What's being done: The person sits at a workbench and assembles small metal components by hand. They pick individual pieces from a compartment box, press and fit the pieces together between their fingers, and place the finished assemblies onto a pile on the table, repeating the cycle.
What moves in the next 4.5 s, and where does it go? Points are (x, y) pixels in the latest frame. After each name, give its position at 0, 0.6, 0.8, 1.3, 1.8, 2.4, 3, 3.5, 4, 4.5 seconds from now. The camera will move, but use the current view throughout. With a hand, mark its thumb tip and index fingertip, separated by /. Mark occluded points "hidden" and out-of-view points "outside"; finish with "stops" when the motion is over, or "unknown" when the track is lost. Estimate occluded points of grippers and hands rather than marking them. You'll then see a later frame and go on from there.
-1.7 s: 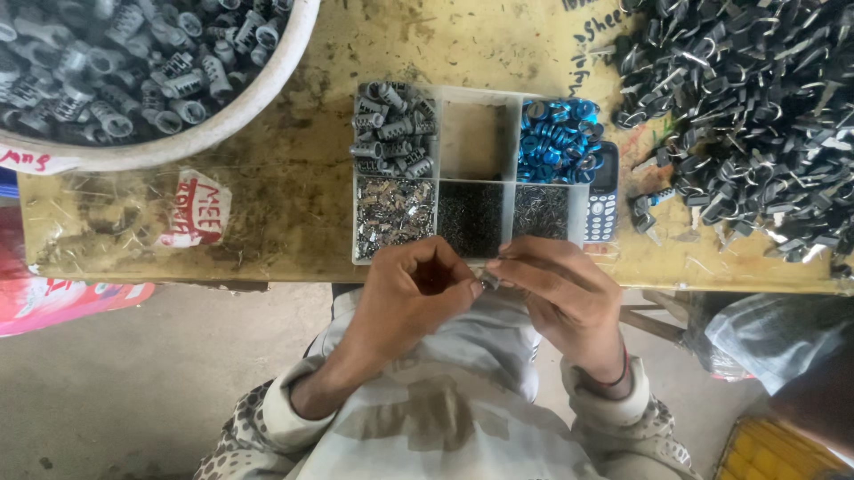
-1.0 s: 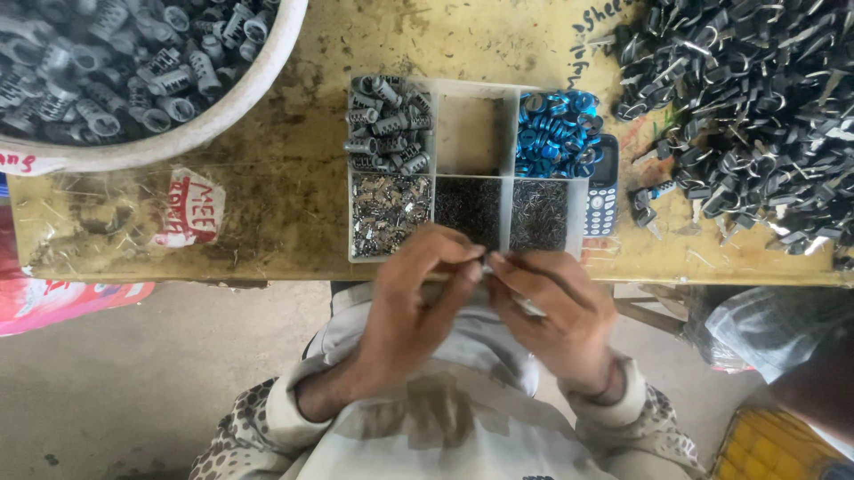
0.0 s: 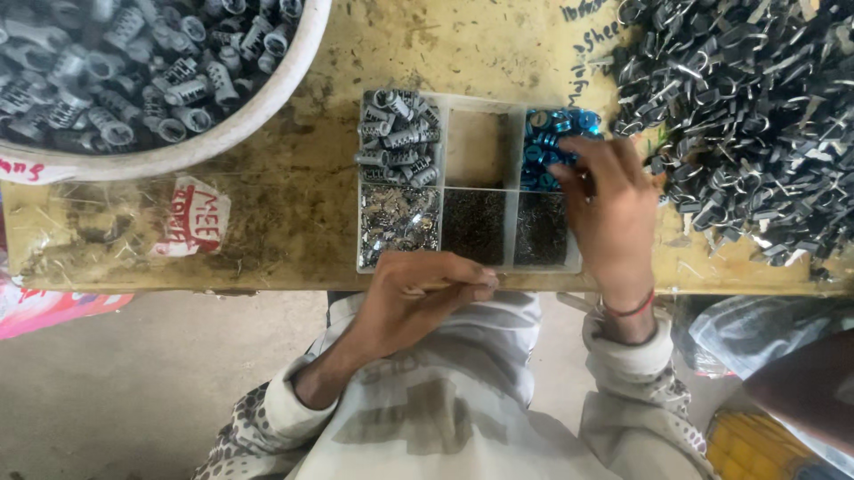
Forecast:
grey lock cylinder: (487, 279) (489, 278) (491, 277) (497, 283) (495, 299) (470, 257) (477, 259) (474, 266) (496, 283) (497, 287)
shiny blue cap: hidden (553, 240) (533, 274) (504, 282) (503, 300) (479, 256) (485, 257) (482, 266) (502, 282) hidden
black-headed keys with blue-capped cylinder: (637, 217) (637, 217) (637, 217) (637, 217) (637, 217) hidden hidden (635, 235) (521, 261) (502, 273)
left hand: (481, 290)/(491, 281) (479, 289)/(488, 276) (481, 296)/(493, 278) (473, 320)/(488, 299) (493, 302)/(503, 282) (469, 262)/(483, 238) (482, 271)/(487, 242) (480, 276)/(484, 251) (493, 290)/(498, 265) (498, 305)/(495, 283)
right hand: (556, 164)/(568, 156) (552, 252)/(561, 219) (537, 286)/(535, 261) (515, 287)/(517, 276) (560, 281)/(558, 253) (589, 185)/(607, 160) (601, 198)/(612, 171) (621, 255)/(652, 246) (526, 280)/(576, 267) (482, 308)/(515, 246)

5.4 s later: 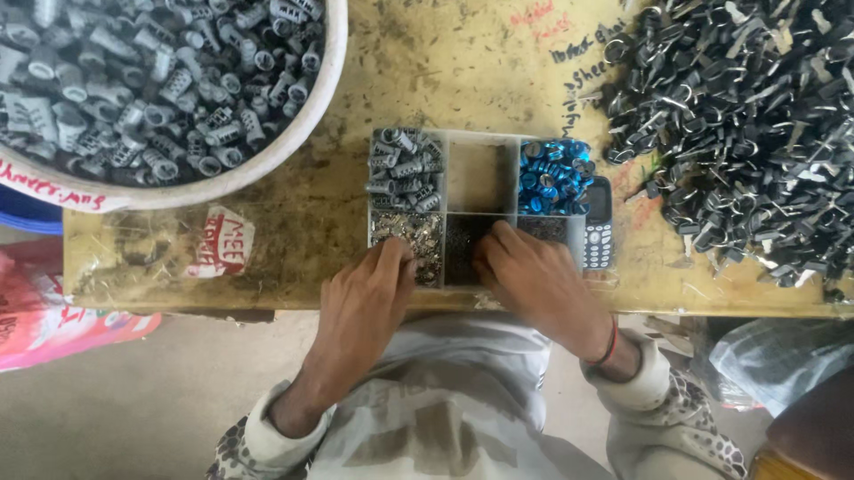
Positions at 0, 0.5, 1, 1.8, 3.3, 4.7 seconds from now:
tiny silver metal plate: hidden (431, 267) (492, 274) (480, 286) (491, 296) hidden
left hand: (409, 267)/(399, 266) (423, 277)/(433, 262) (481, 279)/(491, 259) (471, 288)/(480, 283) (478, 301)/(484, 290) (469, 310)/(474, 303)
right hand: (483, 269)/(493, 260) (496, 265)/(492, 256) (506, 273)/(492, 277) (507, 281)/(505, 267) (498, 305)/(502, 295) (430, 178)/(433, 154)

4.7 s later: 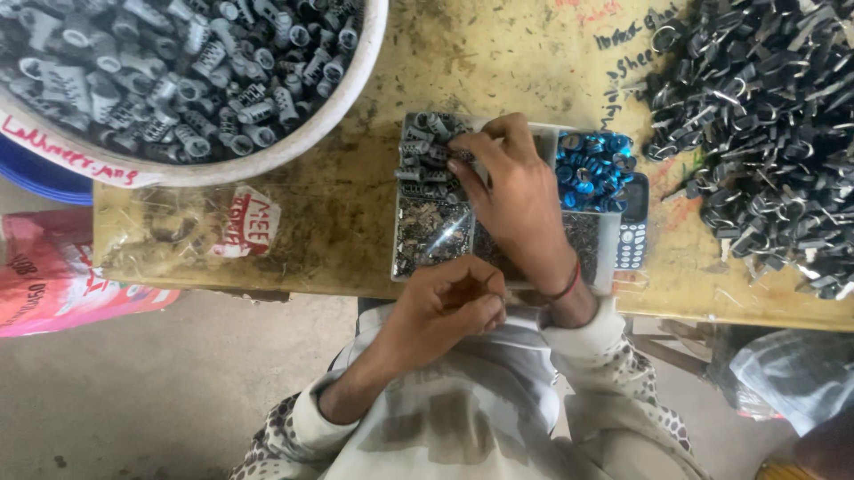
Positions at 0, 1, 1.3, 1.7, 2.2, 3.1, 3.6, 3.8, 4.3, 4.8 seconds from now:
grey lock cylinder: (458, 156) (504, 286) (501, 285) (504, 288) (516, 284) (514, 294) (512, 300) (527, 307) (593, 265) (667, 218)
shiny blue cap: hidden hidden hidden hidden (538, 282) (528, 295) (521, 302) (534, 310) (603, 270) (679, 226)
black-headed keys on a ring: hidden hidden hidden hidden hidden hidden (772, 208) (587, 306) (627, 283) (700, 233)
left hand: (490, 304)/(496, 297) (491, 288)/(484, 289) (496, 281)/(491, 281) (502, 302)/(506, 279) (501, 302)/(518, 290) (509, 323)/(525, 297) (518, 311)/(533, 286) (528, 314)/(543, 293) (518, 318)/(521, 263) (433, 260)/(434, 254)
right hand: (458, 166)/(462, 141) (533, 288)/(518, 267) (535, 293)/(518, 275) (585, 206)/(593, 200) (556, 310)/(544, 270) (531, 311)/(517, 277) (765, 233)/(768, 225) (587, 303)/(576, 292) (605, 297)/(604, 246) (515, 268)/(511, 254)

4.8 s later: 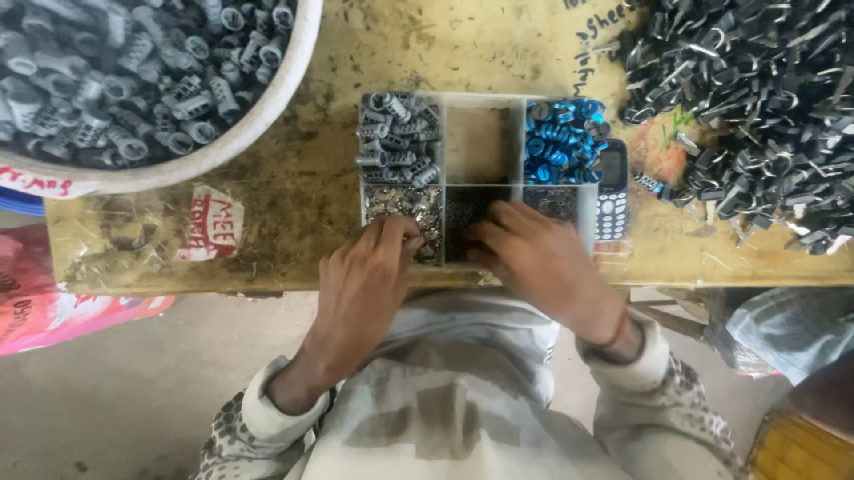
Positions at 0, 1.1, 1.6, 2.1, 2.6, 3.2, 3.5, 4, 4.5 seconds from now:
tiny silver metal plate: hidden (504, 260) (508, 272) (495, 290) (486, 279) (493, 282) (503, 277) (502, 283) (495, 287)
left hand: (411, 246)/(411, 240) (490, 263)/(498, 244) (495, 275)/(505, 256) (486, 293)/(492, 286) (479, 280)/(482, 273) (486, 285)/(485, 277) (497, 282)/(498, 270) (492, 289)/(493, 281) (470, 299)/(474, 296)
right hand: (496, 247)/(491, 233) (517, 262)/(511, 261) (516, 270)/(506, 271) (510, 288)/(505, 257) (541, 239)/(546, 231) (569, 234)/(565, 225) (533, 274)/(536, 264) (513, 290)/(525, 277) (499, 218)/(494, 193)

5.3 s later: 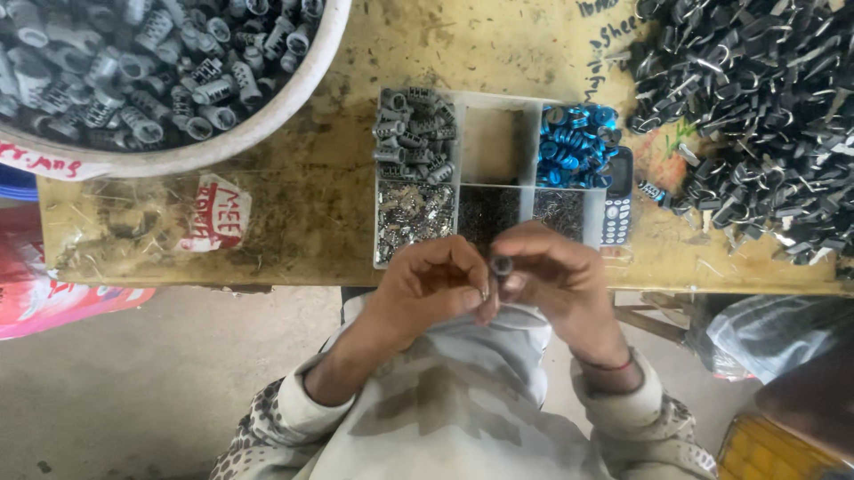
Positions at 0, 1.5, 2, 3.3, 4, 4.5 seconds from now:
grey lock cylinder: (502, 265) (491, 286) (492, 285) (501, 266) (496, 271) (505, 279)
shiny blue cap: hidden hidden hidden (578, 229) (552, 237) (514, 281)
left hand: (477, 296)/(474, 292) (479, 285)/(472, 288) (488, 294)/(488, 280) (481, 281)/(492, 273) (483, 283)/(486, 278) (489, 301)/(503, 284)
right hand: (506, 293)/(500, 240) (524, 283)/(501, 270) (544, 215)/(540, 199) (572, 237)/(593, 228) (557, 246)/(551, 226) (526, 289)/(511, 270)

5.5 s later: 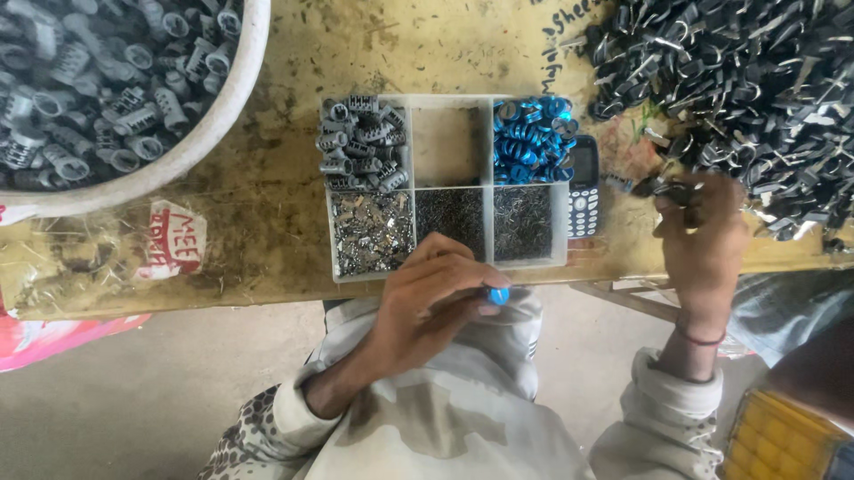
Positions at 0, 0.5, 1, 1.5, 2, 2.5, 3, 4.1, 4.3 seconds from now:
black-headed keys on a ring: (663, 189) (501, 266) (472, 287) (539, 369) hidden hidden hidden hidden hidden
grey lock cylinder: (487, 293) (473, 289) (462, 310) (531, 388) hidden hidden hidden hidden hidden
shiny blue cap: (498, 295) (481, 288) (507, 330) (542, 383) hidden hidden hidden hidden hidden
tiny silver metal plate: hidden hidden hidden hidden hidden hidden (440, 278) (467, 265) (479, 271)
left hand: (493, 306)/(502, 279) (470, 298)/(475, 270) (461, 318)/(467, 290) (450, 342)/(458, 341) (383, 255)/(383, 246) (385, 259)/(377, 250) (424, 278)/(430, 265) (451, 277)/(461, 256) (468, 282)/(471, 259)
right hand: (659, 202)/(681, 181) (486, 292)/(519, 267) (470, 335)/(487, 270) (531, 416)/(477, 340) (459, 257)/(469, 243) (466, 250)/(471, 236) (455, 282)/(446, 279) (489, 261)/(455, 252) (492, 265)/(465, 266)

